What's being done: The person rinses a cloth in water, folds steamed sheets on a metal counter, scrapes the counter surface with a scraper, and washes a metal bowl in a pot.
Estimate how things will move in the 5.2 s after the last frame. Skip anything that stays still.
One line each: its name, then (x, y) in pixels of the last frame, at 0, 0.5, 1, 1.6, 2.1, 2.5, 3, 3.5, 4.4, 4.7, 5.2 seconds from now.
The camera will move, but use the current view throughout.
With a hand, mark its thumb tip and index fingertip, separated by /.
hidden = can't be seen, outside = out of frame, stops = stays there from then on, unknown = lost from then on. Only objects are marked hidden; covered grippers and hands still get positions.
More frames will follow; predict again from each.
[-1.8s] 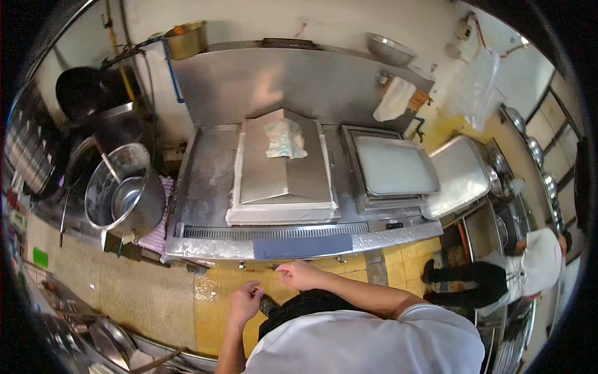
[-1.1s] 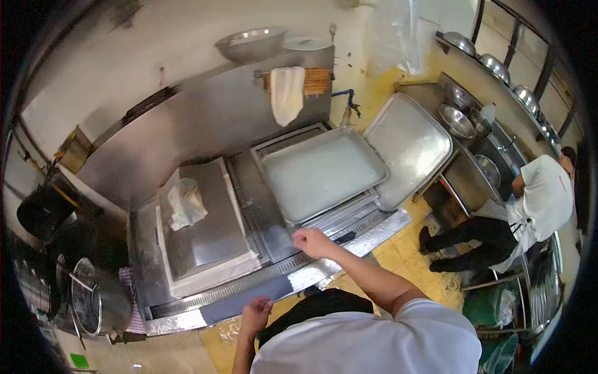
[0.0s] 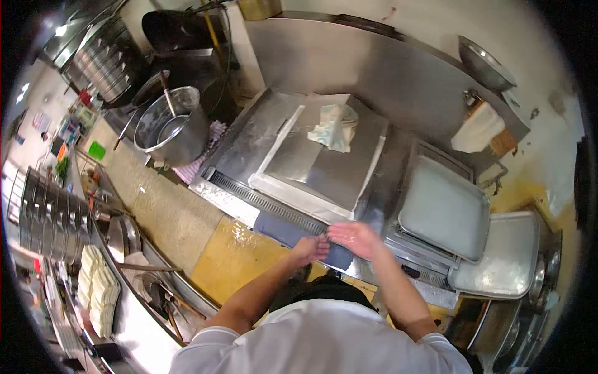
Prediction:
metal scraper with black handle: (406, 269) (406, 269) (406, 269) (394, 265) (388, 256) (281, 259) (186, 294) (143, 289) (114, 323) (119, 305) (126, 275)
left hand: (322, 238)/(327, 241) (293, 238)/(289, 220) (297, 240)/(291, 220) (331, 278)/(322, 265) (301, 300)/(292, 295) (248, 311)/(243, 306) (193, 339)/(191, 336) (147, 328)/(146, 331) (146, 328)/(138, 341) stops
right hand: (346, 223)/(334, 224) (312, 260)/(305, 244) (389, 259)/(391, 261) (401, 269)/(408, 269) (390, 271)/(395, 268) (284, 279)/(282, 267) (193, 308)/(183, 296) (142, 292)/(138, 287) (111, 317)/(109, 318) (115, 301)/(115, 302) (122, 275)/(122, 275)

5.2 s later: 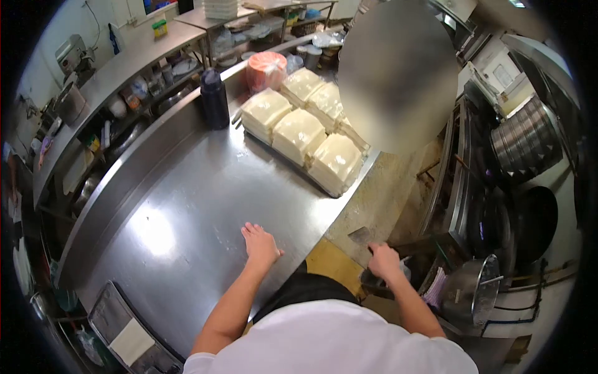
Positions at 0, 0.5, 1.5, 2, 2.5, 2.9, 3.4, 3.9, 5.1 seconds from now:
metal scraper with black handle: (364, 239) (343, 263) (343, 304) (298, 313) (245, 323) (238, 306) (193, 218) (219, 256) (301, 287)
left hand: (282, 254)/(257, 227) (278, 260)/(256, 230) (309, 332)/(294, 313) (264, 347)/(252, 333) (224, 346)/(214, 333) (221, 313)/(208, 301) (220, 306)/(209, 296) (215, 305)/(209, 296) (217, 310)/(210, 296)
right hand: (376, 257)/(371, 245) (348, 283)/(351, 267) (349, 319)/(349, 306) (311, 328)/(309, 314) (259, 337)/(257, 323) (252, 321)/(251, 307) (208, 229)/(207, 221) (237, 267)/(234, 260) (317, 300)/(312, 288)

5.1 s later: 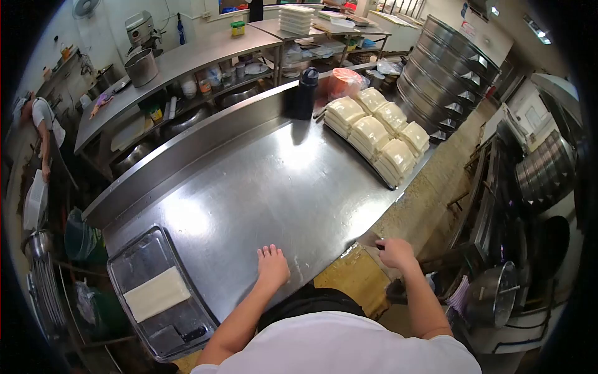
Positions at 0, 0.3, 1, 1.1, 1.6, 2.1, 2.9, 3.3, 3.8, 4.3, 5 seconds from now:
metal scraper with black handle: (371, 241) (325, 202) (297, 180) (312, 202) (367, 272) (346, 268) (316, 249) (312, 268) (297, 286) (327, 256) (258, 290)
left hand: (283, 264)/(277, 250) (283, 265)/(277, 249) (284, 262)/(277, 249) (284, 263)/(276, 249) (281, 266)/(277, 249) (279, 281)/(277, 271) (297, 319)/(291, 313) (299, 325)/(293, 320) (275, 322)/(271, 317) (254, 318)/(250, 312) (249, 328)/(245, 322)
right hand: (384, 253)/(379, 244) (339, 214)/(336, 206) (311, 188)/(308, 186) (328, 211)/(322, 208) (377, 284)/(375, 277) (363, 279)/(358, 268) (333, 241)/(324, 243) (329, 253)/(320, 259) (319, 288)/(311, 284) (344, 262)/(339, 250) (277, 285)/(269, 283)

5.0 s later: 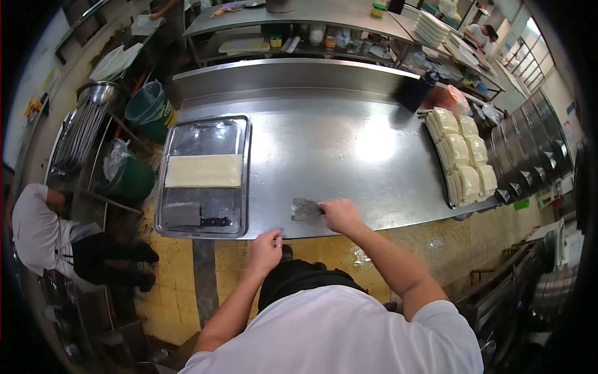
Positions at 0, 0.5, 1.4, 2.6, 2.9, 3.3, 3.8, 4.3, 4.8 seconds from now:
metal scraper with black handle: (309, 209) (335, 221) (335, 215) (363, 134) (359, 123) (341, 105) (281, 105) (263, 167) (238, 265)
left hand: (279, 238)/(278, 231) (267, 240)/(266, 234) (278, 230)/(278, 222) (294, 230)/(273, 212) (294, 227)/(273, 213) (293, 230)/(273, 217) (285, 225)/(273, 215) (246, 249)/(239, 242) (188, 253)/(184, 246)
right hand: (329, 214)/(323, 210) (351, 235)/(351, 223) (342, 234)/(347, 222) (369, 147)/(369, 146) (371, 132)/(371, 132) (355, 107)/(352, 107) (290, 94)/(286, 97) (267, 155)/(263, 159) (261, 261)/(242, 254)

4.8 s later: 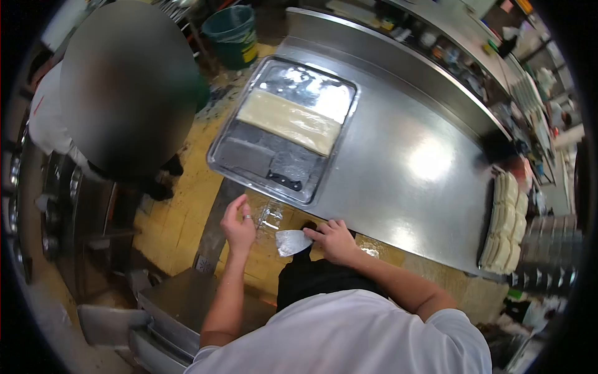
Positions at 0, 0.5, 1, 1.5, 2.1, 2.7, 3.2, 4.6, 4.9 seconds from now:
metal scraper with black handle: (296, 241) (366, 268) (448, 348) (415, 364) (429, 360) (429, 342) (421, 365) outside outside
left hand: (246, 209)/(244, 199) (365, 232)/(369, 225) (423, 305)/(427, 301) (421, 334)/(423, 330) (441, 338)/(441, 332) (436, 326)/(434, 326) (428, 325)/(424, 323) (314, 368)/(320, 365) (320, 368)/(327, 365)
right hand: (322, 246)/(306, 231) (378, 285)/(380, 266) (432, 355)/(442, 352) (403, 369)/(406, 370) (415, 367)/(418, 368) (416, 355)/(421, 352) (410, 367)/(410, 367) outside outside

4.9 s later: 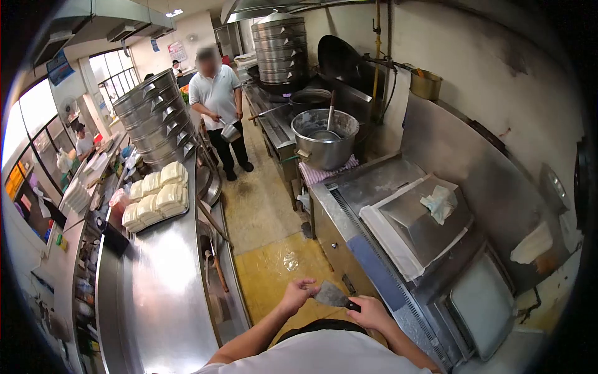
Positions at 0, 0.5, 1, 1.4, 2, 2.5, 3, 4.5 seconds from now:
metal scraper with black handle: (335, 297) (329, 292) (327, 295) (323, 301) (349, 301) (430, 307) (427, 321) (421, 323)
left hand: (317, 290)/(315, 282) (299, 294)/(299, 287) (302, 290)/(302, 283) (304, 293)/(305, 286) (325, 297)/(326, 289) (377, 315)/(375, 309) (399, 314)/(397, 311) (370, 302)/(371, 302)
right hand: (348, 313)/(351, 300) (339, 307)/(343, 294) (334, 312)/(338, 299) (329, 317)/(336, 306) (360, 317)/(365, 304) (432, 323)/(438, 315) (433, 329)/(435, 324) (457, 297)/(458, 301)

